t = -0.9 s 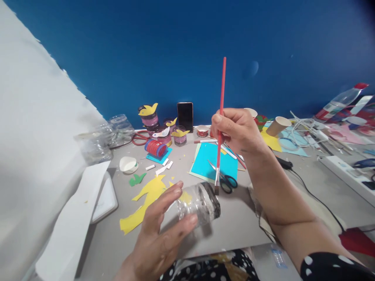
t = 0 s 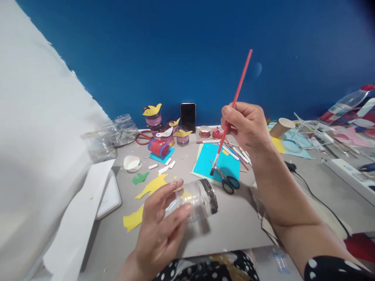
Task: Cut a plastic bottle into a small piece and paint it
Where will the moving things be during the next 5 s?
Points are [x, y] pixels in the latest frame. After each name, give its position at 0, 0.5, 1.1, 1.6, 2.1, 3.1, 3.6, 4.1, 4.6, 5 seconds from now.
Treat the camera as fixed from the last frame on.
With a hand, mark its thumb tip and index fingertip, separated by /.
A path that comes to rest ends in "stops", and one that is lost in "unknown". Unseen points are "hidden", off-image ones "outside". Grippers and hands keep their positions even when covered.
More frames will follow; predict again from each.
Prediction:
clear plastic bottle piece with black rim: [197, 201] [171, 186] [162, 181] [171, 182] [170, 181] [170, 183] [172, 183] stops
long red paintbrush: [231, 114] [235, 106] [242, 160] [243, 171] [243, 165] [240, 176] [243, 178] [244, 185] [251, 186] [248, 186]
left hand: [178, 215]/[192, 206] [169, 197]/[154, 175] [167, 191]/[146, 178] [176, 191]/[159, 181] [174, 192]/[159, 181] [173, 194]/[158, 181] [174, 194]/[160, 181] [174, 193]/[161, 180] [173, 191]/[164, 180] [169, 189]/[168, 182]
right hand: [221, 108]/[225, 127] [224, 104]/[218, 120] [220, 159]/[217, 159] [217, 171]/[212, 174] [220, 166]/[216, 169] [211, 175]/[209, 181] [211, 179]/[210, 183] [210, 183]/[208, 190] [216, 183]/[216, 188] [219, 182]/[217, 189]

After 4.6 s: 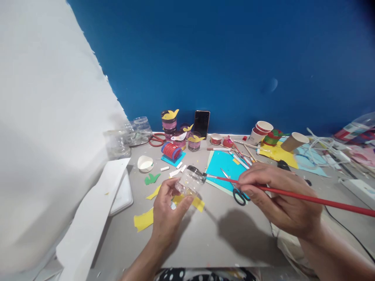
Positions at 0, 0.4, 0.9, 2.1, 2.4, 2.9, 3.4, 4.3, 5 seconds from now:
long red paintbrush: [281, 192] [277, 192] [268, 194] [272, 202] stops
left hand: [188, 193]/[179, 182] [186, 190]/[183, 184] [186, 189]/[184, 185] [187, 190]/[184, 186] [187, 190]/[184, 187] [187, 190]/[186, 188] [186, 189]/[186, 188] [178, 183]/[187, 187] [178, 184]/[189, 189]
right hand: [242, 187]/[242, 192] [244, 187]/[242, 193] [240, 189]/[238, 194] [244, 195]/[241, 201] [240, 192]/[238, 197] [240, 191]/[238, 196] [243, 194]/[239, 198] stops

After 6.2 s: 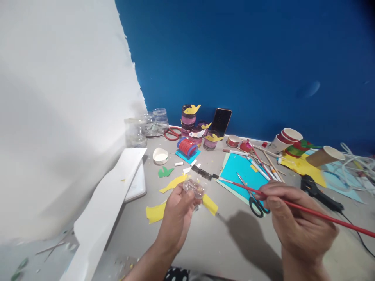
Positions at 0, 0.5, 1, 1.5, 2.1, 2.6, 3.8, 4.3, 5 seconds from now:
clear plastic bottle piece with black rim: [197, 183] [201, 183] [202, 183] [203, 184] [204, 185] [204, 186] [203, 186] [200, 187] [203, 188]
long red paintbrush: [287, 203] [287, 206] [288, 208] [288, 208] [289, 210] [290, 211] [289, 209] [284, 208] [288, 212]
left hand: [194, 187]/[195, 184] [202, 194]/[187, 181] [203, 194]/[191, 184] [204, 194]/[192, 185] [204, 194]/[194, 187] [205, 195]/[195, 188] [204, 195]/[193, 186] [200, 197]/[188, 185] [202, 203]/[189, 187]
right hand: [268, 195]/[266, 198] [269, 200]/[266, 200] [265, 200]/[262, 201] [265, 200]/[264, 202] [266, 203]/[264, 205] [263, 202]/[263, 205] [264, 202]/[264, 202] [270, 201]/[266, 202] [273, 204]/[270, 206]

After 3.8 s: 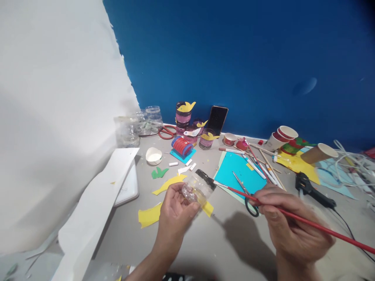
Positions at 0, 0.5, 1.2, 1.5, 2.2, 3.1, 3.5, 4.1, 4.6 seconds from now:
clear plastic bottle piece with black rim: [198, 188] [195, 189] [199, 190] [199, 191] [200, 191] [202, 193] [203, 194] [204, 195] [205, 196]
long red paintbrush: [287, 213] [282, 212] [287, 216] [289, 217] [289, 218] [294, 219] [293, 219] [297, 220] [301, 221]
left hand: [199, 198]/[188, 188] [195, 200]/[182, 186] [197, 206]/[183, 189] [198, 205]/[184, 188] [196, 206]/[185, 188] [196, 208]/[194, 193] [193, 208]/[197, 197] [193, 208]/[203, 201] [193, 209]/[205, 203]
right hand: [261, 205]/[261, 205] [267, 204]/[264, 205] [271, 208]/[268, 209] [268, 210]/[265, 210] [270, 210]/[267, 211] [269, 208]/[265, 210] [273, 211]/[269, 212] [272, 208]/[269, 210] [274, 206]/[270, 210]

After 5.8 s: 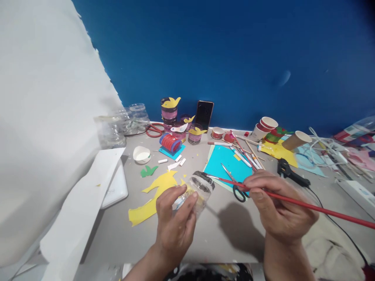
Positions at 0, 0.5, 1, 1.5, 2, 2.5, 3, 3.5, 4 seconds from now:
clear plastic bottle piece with black rim: [197, 191] [198, 192] [201, 194] [198, 191] [207, 200] [210, 203] [210, 204] [212, 206] [213, 206]
long red paintbrush: [284, 199] [285, 202] [293, 206] [294, 213] [305, 191] [314, 183] [319, 198] [320, 199] [323, 199]
left hand: [186, 204]/[195, 197] [186, 204]/[196, 197] [189, 206]/[200, 200] [187, 203]/[196, 195] [191, 212]/[207, 209] [195, 215]/[209, 215] [196, 214]/[210, 214] [199, 217]/[213, 217] [199, 216]/[212, 217]
right hand: [249, 186]/[247, 191] [259, 192]/[256, 196] [253, 192]/[251, 197] [268, 202]/[266, 205] [286, 186]/[275, 191] [261, 186]/[259, 192] [286, 198]/[284, 207] [279, 201]/[279, 211] [277, 200]/[276, 210]

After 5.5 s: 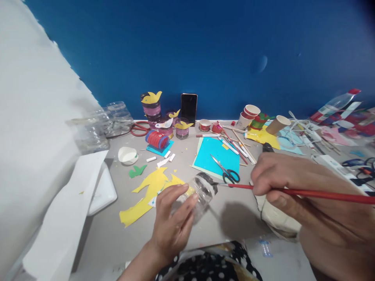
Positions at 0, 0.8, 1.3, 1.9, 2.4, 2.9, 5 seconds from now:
long red paintbrush: [290, 192] [300, 187] [302, 191] [300, 204] [300, 212] [305, 208] hidden
left hand: [186, 204]/[196, 198] [190, 207]/[200, 203] [191, 208]/[202, 204] [189, 206]/[195, 194] [190, 206]/[196, 194] [191, 207]/[195, 194] [192, 206]/[190, 188]
right hand: [261, 196]/[262, 204] [254, 191]/[254, 198] [260, 198]/[259, 203] [261, 207]/[263, 210] [265, 213]/[265, 217] [264, 210]/[264, 214] unknown

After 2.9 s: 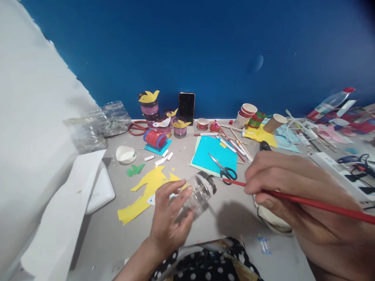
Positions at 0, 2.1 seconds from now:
left hand: [187, 203]/[191, 190] [188, 203]/[186, 184]

